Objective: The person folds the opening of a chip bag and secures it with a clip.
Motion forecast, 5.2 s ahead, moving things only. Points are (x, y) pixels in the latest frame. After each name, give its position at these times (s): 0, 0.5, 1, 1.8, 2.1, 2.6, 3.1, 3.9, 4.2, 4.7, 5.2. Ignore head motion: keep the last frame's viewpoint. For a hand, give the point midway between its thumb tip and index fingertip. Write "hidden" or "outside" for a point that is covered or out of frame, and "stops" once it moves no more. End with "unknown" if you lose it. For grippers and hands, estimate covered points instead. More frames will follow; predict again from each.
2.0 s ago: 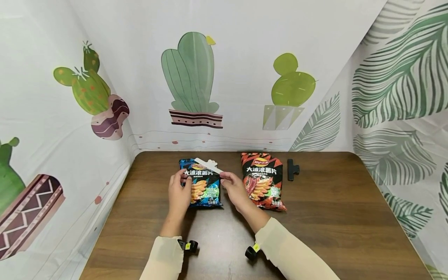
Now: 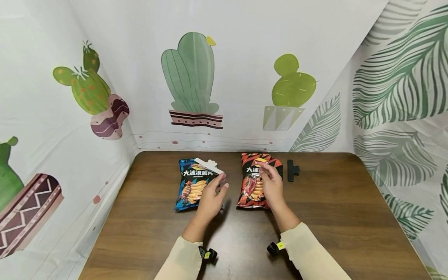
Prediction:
red and black chip bag: (261, 180) (261, 180) (261, 180) (262, 181) (262, 181) (262, 179) (261, 178) (257, 174) (255, 174) (252, 173) (250, 174)
left hand: (228, 179) (234, 183) (239, 186) (245, 192) (246, 193) (247, 193) (246, 192) (243, 189) (242, 189) (240, 186) (234, 185)
right hand: (262, 168) (272, 166) (281, 168) (284, 171) (282, 172) (282, 170) (280, 166) (280, 162) (279, 161) (278, 160) (272, 160)

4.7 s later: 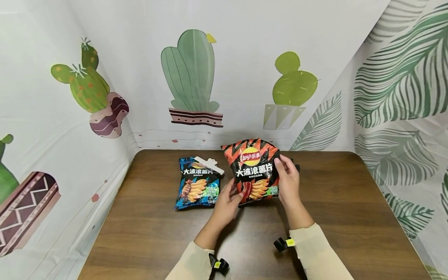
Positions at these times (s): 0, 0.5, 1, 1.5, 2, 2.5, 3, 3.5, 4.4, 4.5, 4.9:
red and black chip bag: (253, 172) (251, 173) (248, 173) (246, 176) (246, 179) (246, 180) (246, 181) (245, 181) (247, 184) stops
left hand: (240, 185) (234, 184) (210, 170) (218, 160) (233, 153) (235, 155) (235, 154) (236, 153) (235, 158) (235, 159) (237, 161)
right hand: (278, 158) (273, 159) (271, 160) (267, 161) (264, 163) (261, 164) (262, 164) (263, 164) (263, 168) stops

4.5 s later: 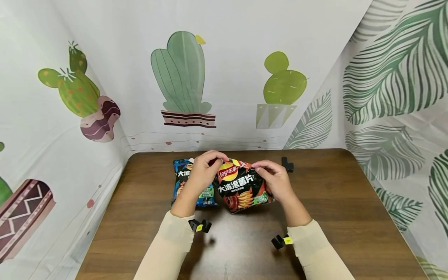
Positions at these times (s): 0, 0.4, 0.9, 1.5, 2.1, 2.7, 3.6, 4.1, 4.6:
right hand: (256, 167) (257, 168) (254, 167) (254, 169) (254, 169) (257, 165) (266, 165) (277, 166) (285, 165)

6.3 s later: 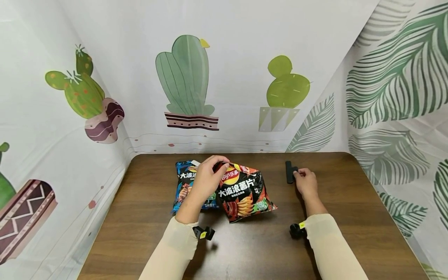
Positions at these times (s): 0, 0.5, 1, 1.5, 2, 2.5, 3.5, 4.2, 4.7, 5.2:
black bag clip: (290, 171) (293, 174) (295, 174) (294, 171) (290, 170) (289, 168) (278, 171) (275, 175) stops
right hand: (299, 172) (303, 170) (302, 169) (301, 167) (296, 166) (295, 164) (284, 165) (280, 170) stops

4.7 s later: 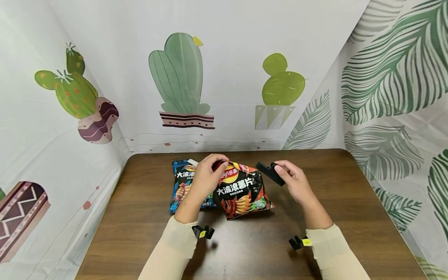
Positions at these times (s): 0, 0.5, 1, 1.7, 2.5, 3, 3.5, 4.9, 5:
black bag clip: (270, 173) (269, 174) (268, 174) (266, 174) (265, 176) (264, 176) (260, 175) (250, 171) (250, 171)
right hand: (276, 167) (276, 167) (272, 168) (270, 168) (270, 171) (269, 170) (265, 170) (257, 167) (256, 167)

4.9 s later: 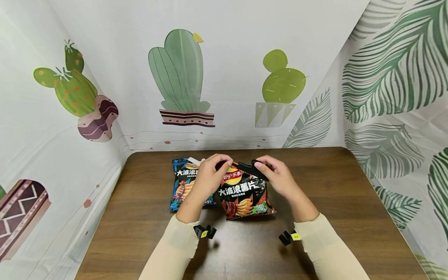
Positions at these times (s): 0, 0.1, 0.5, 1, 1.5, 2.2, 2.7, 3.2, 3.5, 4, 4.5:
red and black chip bag: (242, 189) (242, 189) (241, 189) (241, 189) (242, 190) (243, 190) (244, 188) (244, 185) (245, 183) (249, 181) (251, 179)
black bag clip: (251, 169) (251, 169) (248, 168) (247, 167) (246, 167) (246, 168) (250, 167) (254, 164) (257, 164) (261, 161) (265, 160)
left hand: (234, 161) (234, 161) (235, 162) (235, 162) (235, 160) (235, 160) (228, 154) (219, 157) (223, 165) (233, 175) (237, 183)
right hand: (258, 165) (257, 165) (254, 164) (253, 163) (252, 162) (252, 163) (256, 161) (261, 159) (264, 158) (270, 157) (274, 156)

